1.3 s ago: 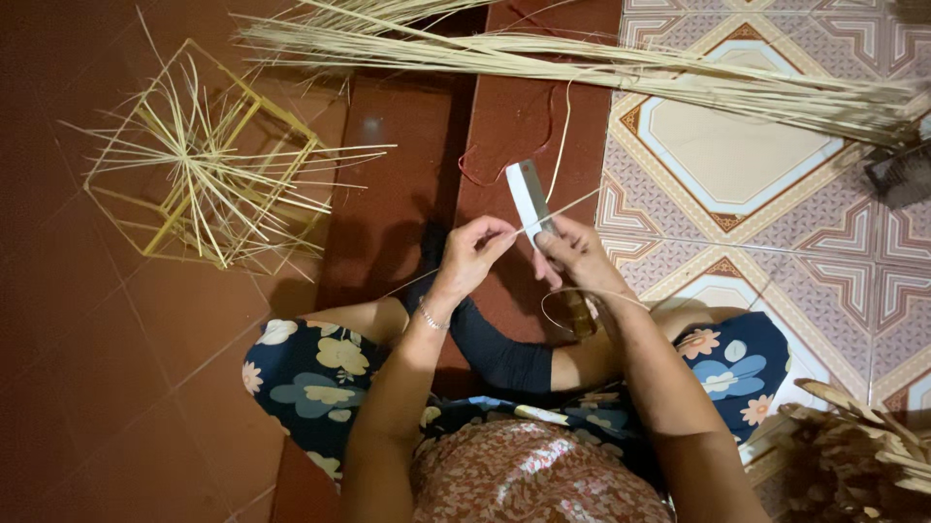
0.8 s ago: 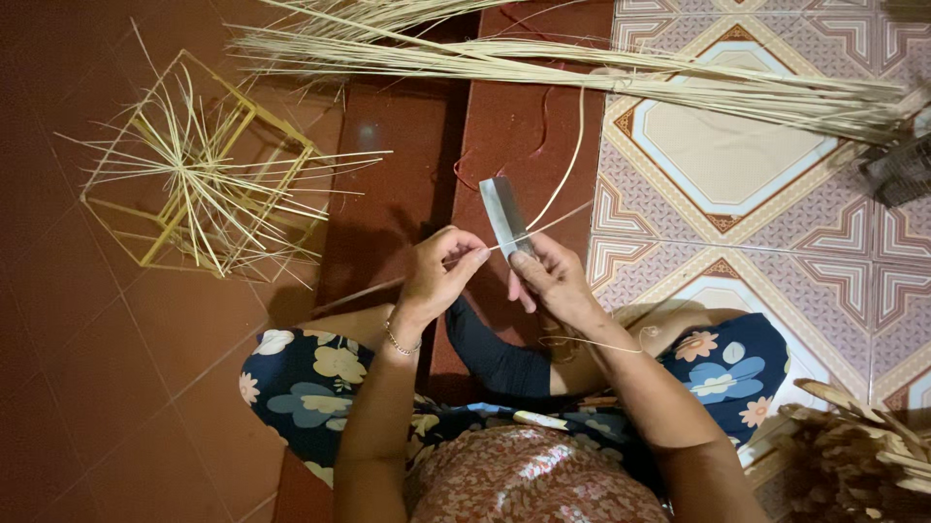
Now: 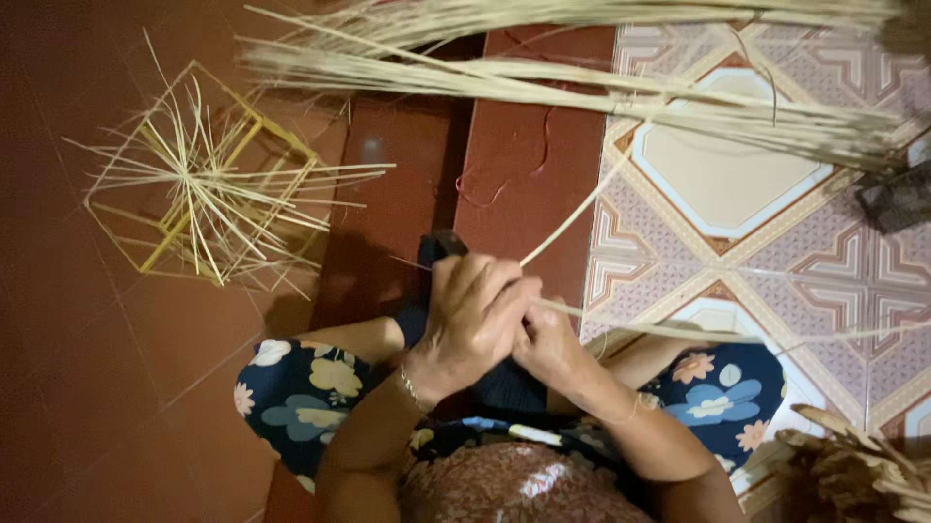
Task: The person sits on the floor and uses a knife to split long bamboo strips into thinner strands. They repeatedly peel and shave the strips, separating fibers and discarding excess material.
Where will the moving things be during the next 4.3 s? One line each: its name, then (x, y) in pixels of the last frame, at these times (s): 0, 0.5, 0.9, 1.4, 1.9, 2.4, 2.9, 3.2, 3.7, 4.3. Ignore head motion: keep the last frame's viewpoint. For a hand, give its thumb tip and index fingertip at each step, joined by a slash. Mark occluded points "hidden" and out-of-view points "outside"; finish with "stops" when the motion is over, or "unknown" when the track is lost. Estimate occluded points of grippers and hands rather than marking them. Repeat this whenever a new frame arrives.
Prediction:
wooden-handled knife: (457, 250) (482, 429) (507, 387) (538, 362) (547, 286) (567, 256) (591, 256) (603, 247) (636, 233) (553, 270)
long split bamboo strip: (524, 264) (522, 413) (529, 386) (513, 377) (521, 301) (537, 276) (551, 264) (554, 252) (537, 240) (523, 256)
thin curled bamboo shaving: (636, 402) hidden hidden hidden (608, 465) (564, 377) (624, 330) (627, 319) (637, 315) (614, 338)
left hand: (533, 305)/(532, 282) (492, 393)/(484, 419) (432, 391)/(409, 382) (474, 352)/(480, 340) (502, 305)/(505, 309) (509, 288)/(507, 289) (519, 294)/(517, 292) (519, 284)/(521, 274) (437, 274)/(446, 270) (458, 271)/(466, 274)
right hand: (502, 313)/(500, 306) (504, 434)/(491, 401) (517, 411)/(507, 393) (540, 370)/(526, 382) (536, 274)/(526, 271) (556, 235)/(549, 235) (580, 236)/(578, 238) (595, 228)/(591, 227) (638, 217)/(638, 217) (548, 241)/(539, 242)

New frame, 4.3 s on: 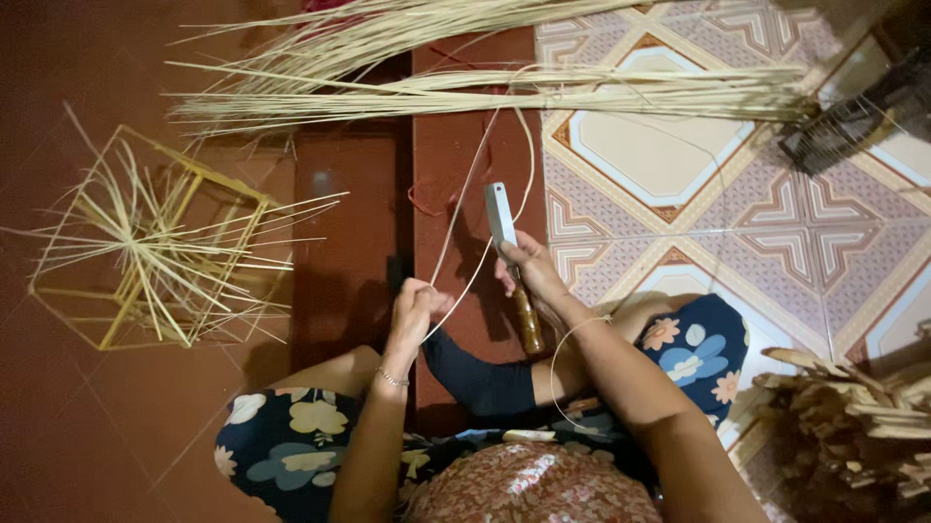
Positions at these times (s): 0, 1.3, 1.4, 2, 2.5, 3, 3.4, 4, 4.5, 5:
wooden-handled knife: (514, 267) (532, 281) stops
long split bamboo strip: (483, 259) (485, 244) (483, 237) (506, 200) (468, 230) (436, 229) (472, 229) (480, 242) (484, 215) (506, 226)
thin curled bamboo shaving: (582, 324) (551, 275) (553, 269) (616, 257) (612, 259) (606, 261) hidden hidden hidden hidden
left hand: (422, 284)/(430, 286) (247, 418)/(249, 406) (217, 429)/(219, 419) (368, 283)/(364, 267) (592, 302)/(590, 290) (564, 305)/(569, 302) (127, 335)/(112, 315) (461, 286)/(453, 254) (375, 269)/(376, 263) (445, 237)/(443, 204)
right hand: (504, 241)/(495, 242) (559, 162)/(531, 181) (565, 153)/(548, 165) (591, 156)/(582, 157) (585, 166)/(579, 166) (562, 159)/(557, 158) (599, 166)/(598, 158) (524, 209)/(523, 203) (655, 110)/(647, 105) (558, 185)/(552, 187)

